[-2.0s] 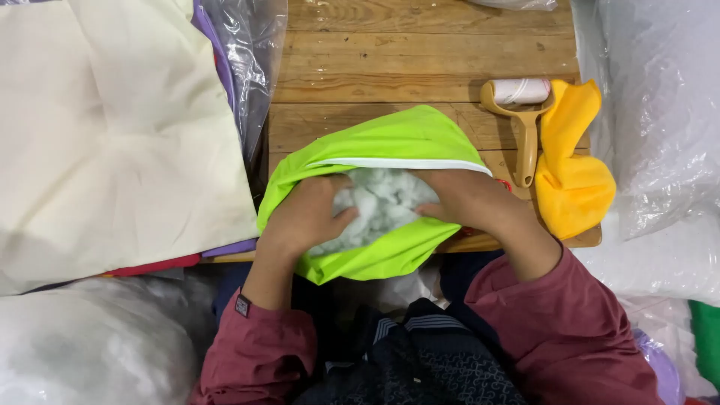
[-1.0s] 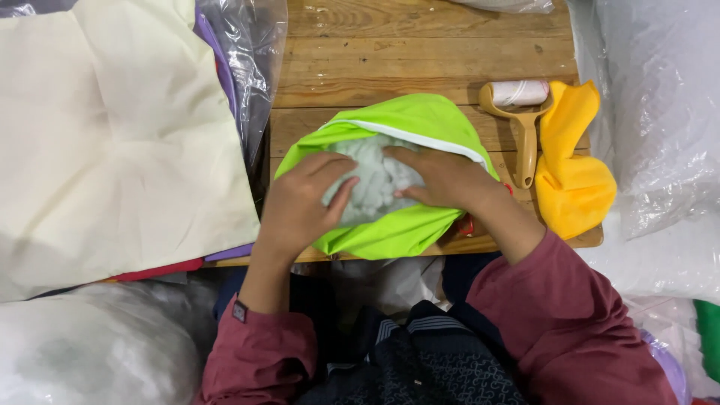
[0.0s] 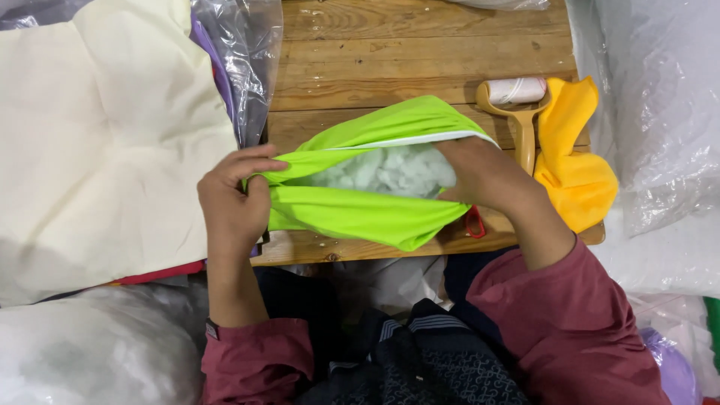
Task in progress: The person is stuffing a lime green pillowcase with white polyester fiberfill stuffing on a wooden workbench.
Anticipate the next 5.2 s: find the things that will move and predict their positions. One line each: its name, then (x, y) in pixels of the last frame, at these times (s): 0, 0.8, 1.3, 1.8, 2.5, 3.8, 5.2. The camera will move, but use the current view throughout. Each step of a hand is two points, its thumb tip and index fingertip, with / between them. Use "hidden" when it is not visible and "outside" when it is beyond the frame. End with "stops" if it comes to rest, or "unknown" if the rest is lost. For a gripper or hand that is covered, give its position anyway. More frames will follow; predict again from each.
lime green pillowcase: (382, 172) (389, 179) (367, 178) (368, 193) (386, 202) (361, 202) (361, 202)
left hand: (256, 183)/(285, 167) (275, 142)/(281, 135) (358, 178)/(366, 173) (356, 222)/(346, 171) (318, 173)/(308, 143) (218, 353)/(163, 362) outside
right hand: (427, 203)/(411, 136) (479, 93)/(459, 100) (411, 163)/(404, 160) (407, 191)/(388, 164) (355, 233)/(339, 216) (268, 310)/(253, 308) outside

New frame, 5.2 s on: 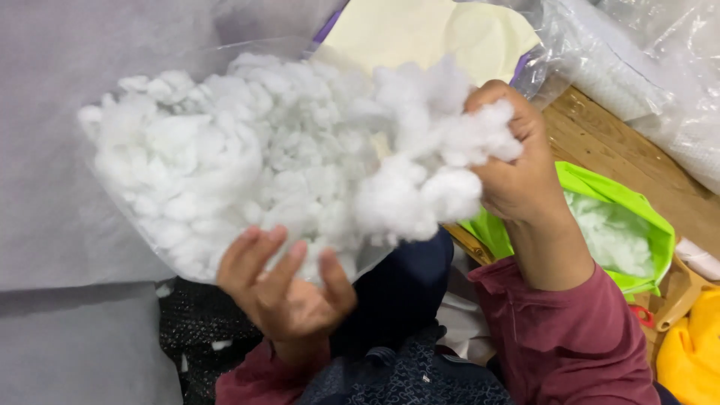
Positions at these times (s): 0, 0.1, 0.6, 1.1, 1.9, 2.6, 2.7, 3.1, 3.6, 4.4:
clump of white fiberfill: (433, 152) (484, 164) (613, 223) (587, 209) (594, 202) (558, 211) (550, 223) (577, 217) (568, 187) (559, 206)
left hand: (321, 247)/(301, 247) (465, 314)/(399, 265) (651, 241)/(646, 194) (594, 203)/(604, 196) (607, 198)/(587, 194) (563, 209)/(578, 196) (551, 212)/(561, 201) (576, 214)/(598, 194) (549, 178)/(562, 161) (575, 201)/(600, 188)
right hand: (450, 161)/(471, 124) (509, 174)/(532, 138) (609, 240)/(624, 218) (596, 236)/(610, 218) (627, 247)/(658, 213) (589, 231)/(581, 223) (585, 242)/(580, 228) (582, 235)/(602, 208) (679, 229)/(677, 228) (576, 223)/(579, 214)

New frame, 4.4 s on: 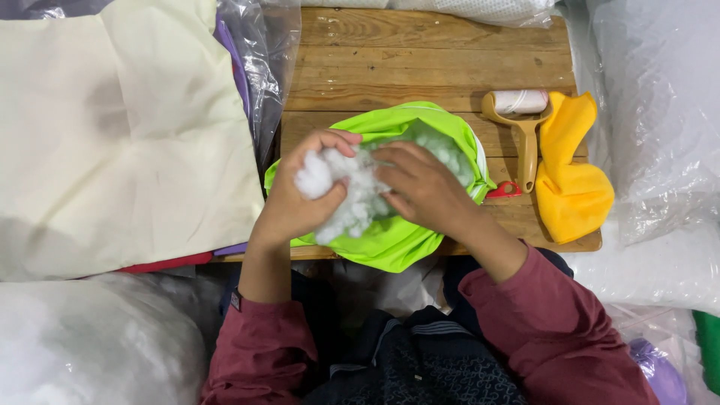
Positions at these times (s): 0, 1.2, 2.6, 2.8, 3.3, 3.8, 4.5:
clump of white fiberfill: (341, 191) (376, 195) hidden hidden hidden hidden hidden
left hand: (345, 184)/(352, 157) (376, 160)/(380, 159) (371, 177)/(371, 164) (366, 188)/(384, 164) (358, 198)/(360, 196) (383, 213)/(395, 203) (314, 171)/(324, 160)
right hand: (376, 186)/(372, 175) (392, 184)/(382, 178) (442, 165)/(421, 147) (406, 192)/(399, 188) (416, 212)/(396, 185) (423, 190)/(416, 165) (443, 147)/(462, 116)

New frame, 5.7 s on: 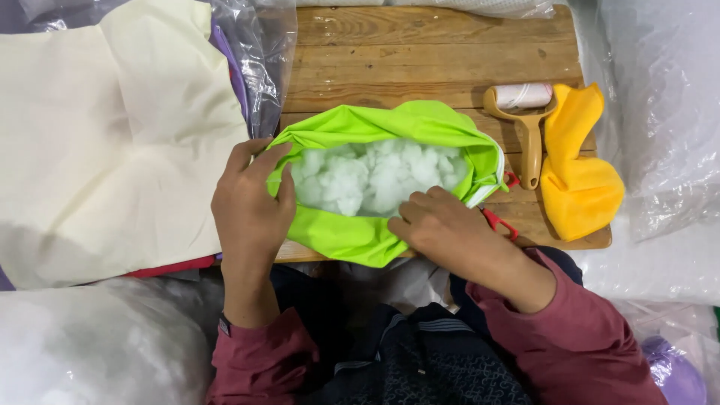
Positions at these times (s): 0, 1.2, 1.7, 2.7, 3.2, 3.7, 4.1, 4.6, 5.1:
lime green pillowcase: (385, 180) (376, 191) (367, 182) stops
clump of white fiberfill: hidden hidden hidden hidden outside (373, 185) (365, 169) (321, 183) (351, 181)
left hand: (283, 170)/(288, 146) (361, 189)/(355, 167) (360, 179)/(361, 158) outside outside (393, 258)/(295, 131) (369, 181)/(376, 153) (322, 163)/(320, 165) (369, 182)/(370, 149)
right hand: (405, 230)/(408, 231) (413, 190)/(406, 171) (402, 190)/(395, 179) outside outside (372, 219)/(357, 187) (382, 193)/(380, 164) (414, 200)/(407, 192) (405, 164)/(396, 145)

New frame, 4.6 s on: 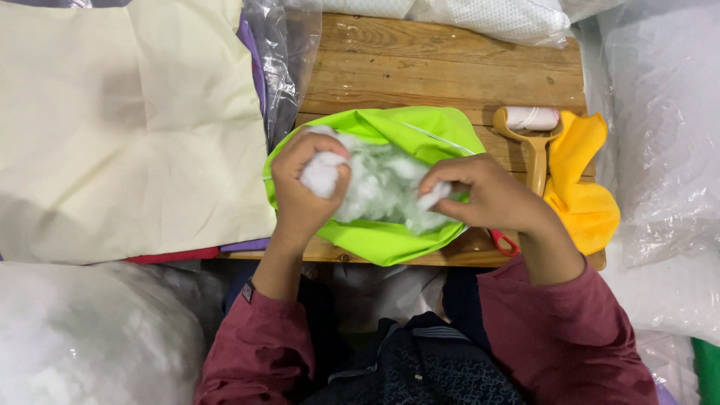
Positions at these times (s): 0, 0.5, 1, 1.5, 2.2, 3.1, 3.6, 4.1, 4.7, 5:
clump of white fiberfill: (343, 178) (371, 178) (394, 169) (376, 160) (414, 162) (386, 180) (505, 137) (382, 176) hidden hidden
left hand: (347, 158)/(345, 159) (387, 181)/(393, 149) (382, 175)/(363, 178) (366, 180)/(382, 133) (361, 187)/(374, 149) (348, 165)/(375, 150) (299, 159)/(312, 126) (361, 198)/(378, 156) (313, 195)/(323, 198) (391, 193)/(401, 159)
right hand: (430, 202)/(424, 194) (426, 166)/(421, 147) (436, 163)/(443, 163) (414, 185)/(414, 167) (465, 158)/(466, 141) (409, 183)/(403, 181) (500, 135)/(510, 137) (399, 183)/(382, 144) (449, 213)/(436, 156) (414, 199)/(390, 174)

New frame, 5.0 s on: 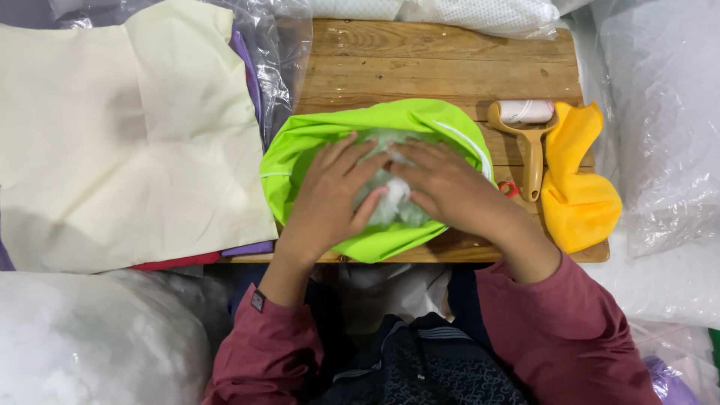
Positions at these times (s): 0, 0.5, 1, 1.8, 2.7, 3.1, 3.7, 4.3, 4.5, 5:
lime green pillowcase: (377, 179) (373, 182) (373, 181) (372, 193) stops
clump of white fiberfill: hidden hidden hidden hidden outside outside (118, 380) outside (126, 341) (393, 171)
left hand: (383, 189)/(392, 155) (375, 181)/(351, 183) (357, 176)/(348, 168) outside outside outside outside outside outside (411, 198)/(417, 165)
right hand: (408, 195)/(383, 171) (393, 189)/(383, 167) (401, 178)/(400, 174) outside outside outside (181, 394)/outside outside (157, 370)/(85, 303) (388, 198)/(386, 168)

